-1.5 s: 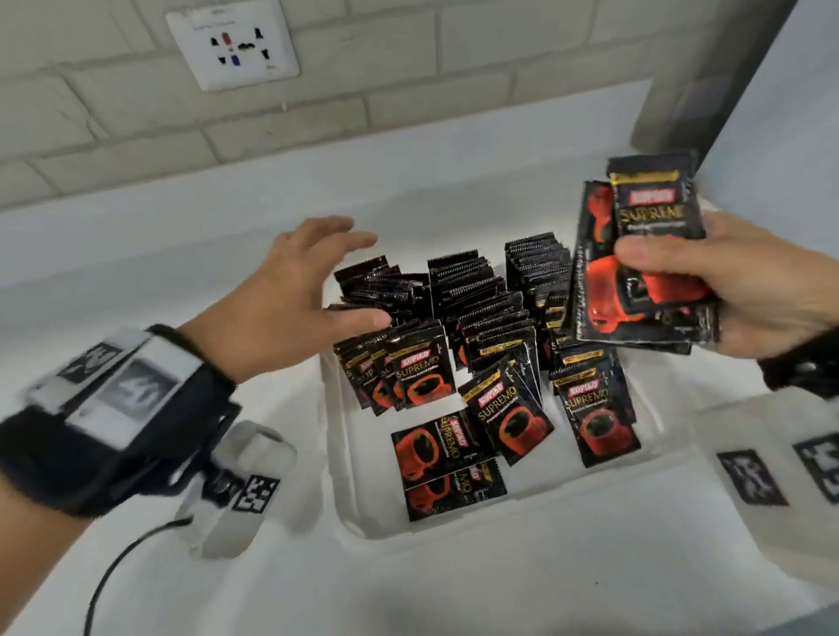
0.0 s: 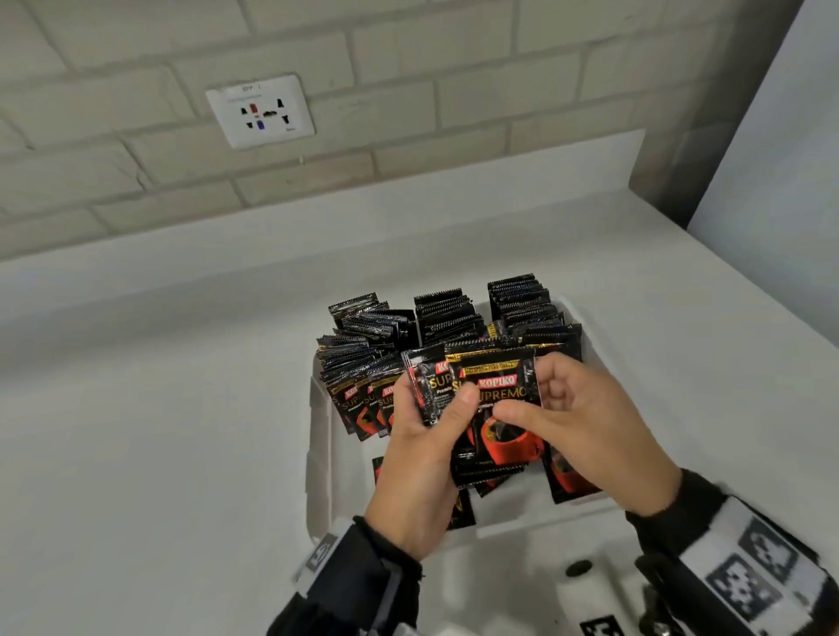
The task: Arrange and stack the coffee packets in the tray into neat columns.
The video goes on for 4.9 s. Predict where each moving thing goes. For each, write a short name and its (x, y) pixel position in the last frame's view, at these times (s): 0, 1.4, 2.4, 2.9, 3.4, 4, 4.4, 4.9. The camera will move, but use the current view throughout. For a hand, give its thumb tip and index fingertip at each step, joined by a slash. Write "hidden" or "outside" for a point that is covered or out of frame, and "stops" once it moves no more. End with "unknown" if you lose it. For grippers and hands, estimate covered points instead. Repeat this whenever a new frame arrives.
bunch of black Kopiko coffee packets: (482, 404) (494, 398) (198, 351) (222, 354) (273, 358) (385, 350) (378, 352) (385, 351)
left hand: (480, 397)/(463, 356) (455, 381)/(445, 345) (193, 349)/(168, 328) (218, 349)/(198, 324) (270, 351)/(257, 317) (376, 340)/(375, 318) (357, 347)/(341, 321) (389, 345)/(376, 321)
right hand: (489, 405)/(502, 386) (540, 381)/(542, 345) (374, 359)/(346, 346) (379, 381)/(367, 378) (370, 300)/(363, 305) (405, 369)/(411, 336) (465, 325)/(473, 273) (405, 340)/(393, 297)

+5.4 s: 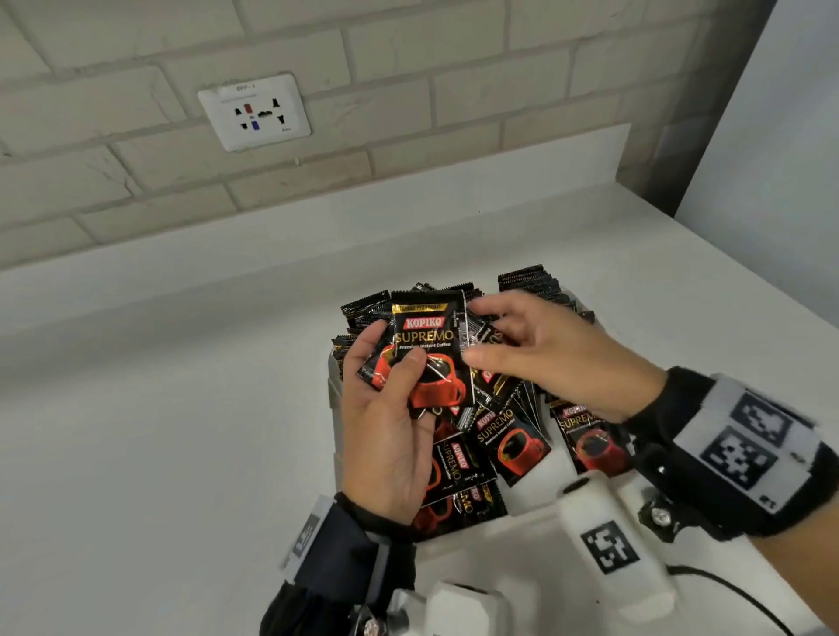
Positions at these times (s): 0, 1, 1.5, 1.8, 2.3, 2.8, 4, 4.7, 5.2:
bunch of black Kopiko coffee packets: (430, 351) (462, 335) (465, 341) (458, 351) (465, 354) (447, 361) (271, 319) (281, 323) (330, 342)
left hand: (420, 347)/(390, 312) (462, 370)/(452, 316) (454, 353)/(475, 329) (460, 364)/(460, 330) (437, 361)/(452, 347) (473, 386)/(456, 345) (315, 356)/(314, 323) (318, 356)/(319, 318) (346, 351)/(370, 345)
right hand: (455, 349)/(451, 296) (475, 318)/(454, 287) (475, 332)/(459, 299) (477, 360)/(471, 328) (507, 350)/(490, 325) (481, 346)/(496, 276) (410, 391)/(397, 398) (393, 392)/(372, 358) (403, 325)/(417, 318)

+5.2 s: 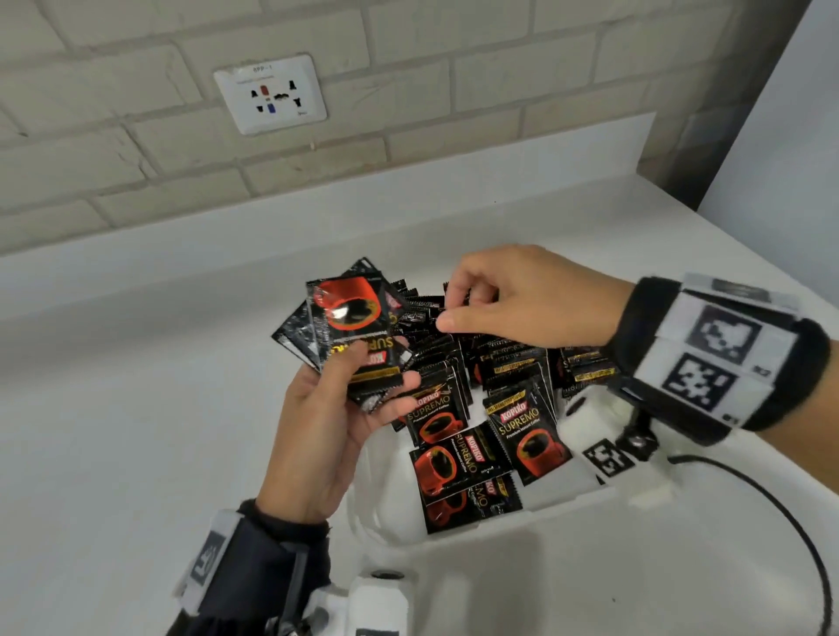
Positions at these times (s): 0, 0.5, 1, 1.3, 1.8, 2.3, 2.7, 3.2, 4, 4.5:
bunch of black Kopiko coffee packets: (349, 330) (455, 341) (482, 354) (422, 351) (449, 339) (483, 381) (486, 382) (511, 352) (493, 337) (503, 366)
left hand: (365, 340)/(389, 334) (466, 351)/(480, 337) (468, 355)/(462, 331) (436, 340)/(466, 345) (426, 307)/(484, 314) (445, 366)/(465, 366) (503, 389)/(509, 368) (510, 346)/(520, 318) (482, 350)/(489, 325) (501, 359)/(523, 354)
right hand: (425, 314)/(438, 308) (478, 347)/(474, 336) (524, 350)/(493, 341) (563, 307)/(542, 293) (541, 365)/(518, 382) (602, 368)/(565, 368) (577, 326)/(551, 331) (546, 352)/(528, 340) (577, 355)/(581, 351) (522, 320)/(540, 315)

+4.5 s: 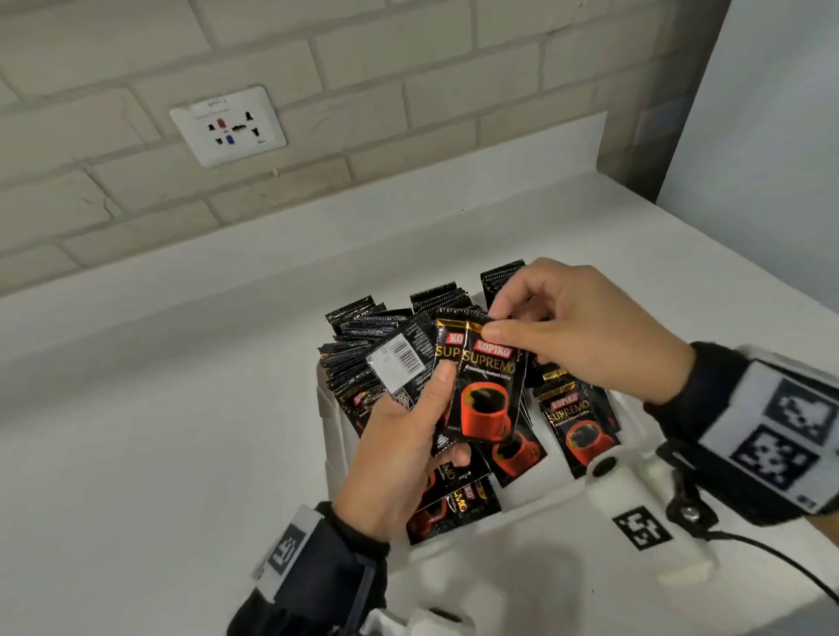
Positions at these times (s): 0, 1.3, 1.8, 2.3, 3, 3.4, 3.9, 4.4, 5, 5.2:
bunch of black Kopiko coffee packets: (459, 374) (276, 374) (284, 385) (321, 375) (392, 385) (405, 417) (414, 436) hidden hidden hidden
pair of black Kopiko coffee packets: (454, 496) (454, 496) (454, 496) (454, 496) (454, 496) (454, 496) (454, 496) (434, 505) (426, 510) (427, 519)
left hand: (455, 368)/(481, 360) (306, 367)/(332, 364) (318, 379)/(327, 387) (357, 389)/(339, 368) (358, 382)/(345, 324) (392, 407)/(394, 366) (402, 430)/(394, 420) (409, 436)/(395, 399) stops
right hand: (474, 328)/(488, 322) (395, 390)/(379, 398) (397, 408)/(358, 368) (364, 313)/(369, 317) (411, 388)/(413, 363) (395, 391)/(393, 384) (406, 403)/(412, 411) (408, 502)/(425, 503) (409, 591)/(404, 485) (423, 575)/(396, 482)

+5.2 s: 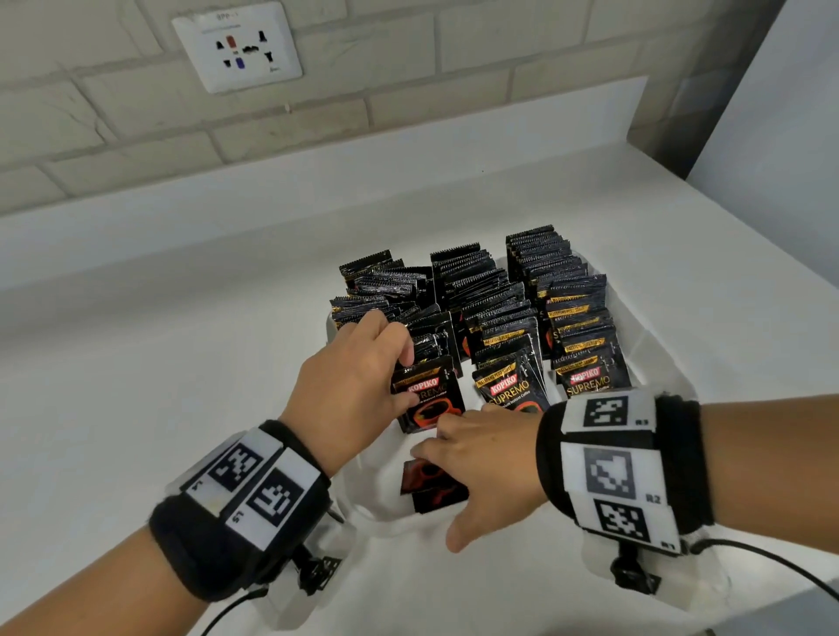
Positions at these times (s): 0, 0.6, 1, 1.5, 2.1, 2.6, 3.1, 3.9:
pair of black Kopiko coffee packets: (431, 483) (424, 484) (522, 303) (540, 329) (555, 310) (510, 342) (427, 392) hidden
left hand: (420, 394)/(408, 356) (420, 398)/(407, 355) (415, 315)/(382, 297) (532, 349)/(517, 291) (524, 331)/(526, 315) (497, 363)/(516, 334) (415, 404)/(393, 355) (435, 422)/(382, 310)
right hand: (433, 537)/(405, 444) (430, 491)/(420, 475) (517, 333)/(519, 305) (576, 297)/(541, 270) (623, 279)/(622, 234) (521, 336)/(500, 302) (433, 375)/(426, 379) (461, 350)/(451, 324)

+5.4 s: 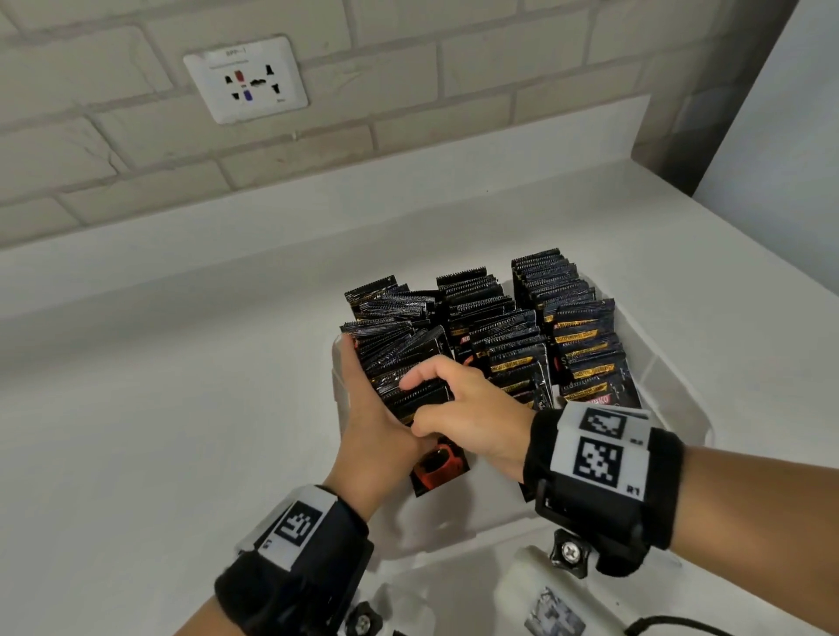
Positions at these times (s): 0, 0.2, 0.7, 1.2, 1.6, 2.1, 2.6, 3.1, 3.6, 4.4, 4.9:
column of black Kopiko coffee packets: (400, 361) (401, 361) (398, 359) (398, 350) (398, 354) (400, 349) (402, 365) (404, 371) (405, 377) (408, 391) (408, 391)
left hand: (453, 425)/(364, 325) (448, 426)/(374, 322) (446, 428)/(390, 339) (443, 417)/(390, 331) (446, 410)/(391, 335) (446, 415)/(402, 327) (437, 424)/(397, 317) (419, 423)/(405, 339) (413, 438)/(396, 338) (367, 311)/(332, 278) (368, 292)/(338, 282)
right hand: (412, 423)/(395, 383) (410, 426)/(403, 382) (408, 416)/(415, 383) (392, 414)/(421, 330) (390, 400)/(438, 330) (376, 387)/(412, 334) (395, 356)/(442, 344) (419, 453)/(440, 362) (421, 427)/(442, 346) (424, 316)/(397, 256) (427, 291)/(428, 276)

